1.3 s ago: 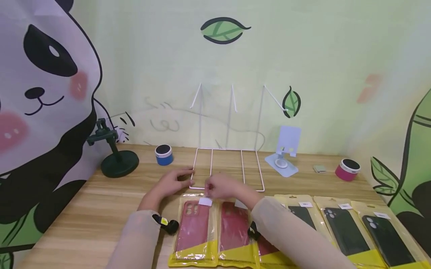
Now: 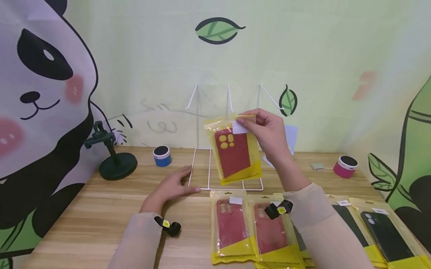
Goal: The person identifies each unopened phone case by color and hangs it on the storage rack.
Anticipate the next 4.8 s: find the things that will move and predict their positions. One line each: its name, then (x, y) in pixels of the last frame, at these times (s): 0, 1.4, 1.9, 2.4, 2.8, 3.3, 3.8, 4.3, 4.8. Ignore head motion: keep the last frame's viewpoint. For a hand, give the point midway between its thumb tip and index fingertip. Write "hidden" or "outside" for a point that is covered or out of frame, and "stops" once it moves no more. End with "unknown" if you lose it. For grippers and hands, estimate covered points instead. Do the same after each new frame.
red phone case in yellow packet: (233, 151) (227, 120) (232, 120) stops
red phone case in yellow packet: (232, 227) (232, 227) (232, 227) (232, 227) (232, 227) (231, 226) (232, 230) (228, 222) (230, 209)
right hand: (234, 120) (237, 104) (246, 128) (230, 168) (229, 188) (230, 194) (230, 196) (230, 184) (237, 172)

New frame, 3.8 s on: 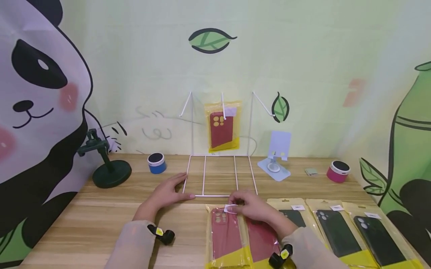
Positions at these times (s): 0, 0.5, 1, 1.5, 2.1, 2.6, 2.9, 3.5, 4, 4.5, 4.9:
red phone case in yellow packet: (226, 236) (222, 228) (224, 215) (226, 196) (233, 160) (229, 151) (228, 147) (220, 136) (220, 133) (224, 134) (227, 133)
right hand: (225, 202) (225, 190) (231, 177) (236, 167) (235, 131) (233, 121) (232, 122) (232, 120) (235, 120) (239, 115) (236, 146)

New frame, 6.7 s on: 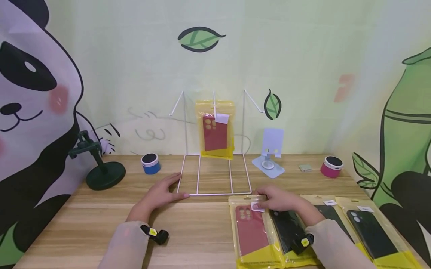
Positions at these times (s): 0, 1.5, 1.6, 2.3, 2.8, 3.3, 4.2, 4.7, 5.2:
red phone case in yellow packet: (254, 232) (236, 180) (227, 169) (218, 151) (214, 145) (217, 140) stops
right hand: (250, 199) (236, 148) (230, 138) (224, 119) (218, 126) (221, 131) (238, 128) (271, 182) (282, 196)

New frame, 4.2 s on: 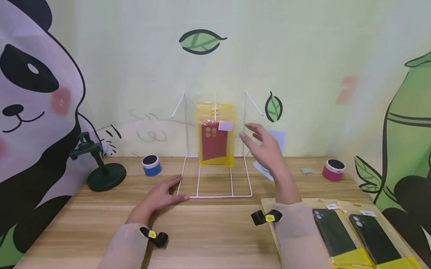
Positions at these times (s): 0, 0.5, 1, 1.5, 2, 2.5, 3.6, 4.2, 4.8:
black phone case in yellow packet: (272, 231) (272, 231) (295, 235) (292, 230) (286, 212) (286, 179) (262, 139) (254, 130) (256, 133)
right hand: (238, 130) (271, 185) (283, 199) (282, 192) (280, 174) (282, 154) (267, 117) (263, 116) (268, 122)

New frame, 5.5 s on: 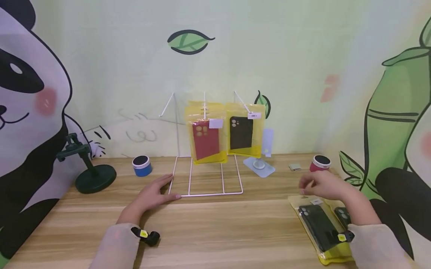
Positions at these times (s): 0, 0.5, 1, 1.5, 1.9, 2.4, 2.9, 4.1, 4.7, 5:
black phone case in yellow packet: (320, 228) (303, 231) (297, 226) (291, 210) (285, 200) (264, 168) (249, 133) (261, 145) (248, 137) (246, 136)
right hand: (290, 185) (290, 203) (277, 202) (272, 188) (271, 177) (267, 147) (255, 116) (260, 127) (251, 128) (250, 128)

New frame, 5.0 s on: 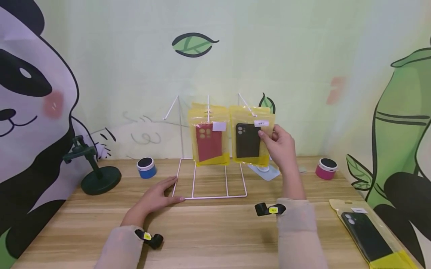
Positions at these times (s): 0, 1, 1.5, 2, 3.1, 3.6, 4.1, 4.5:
black phone case in yellow packet: (368, 236) (368, 236) (368, 236) hidden (286, 214) (279, 200) (275, 194) (268, 199)
right hand: (254, 130) (262, 135) (294, 177) unknown

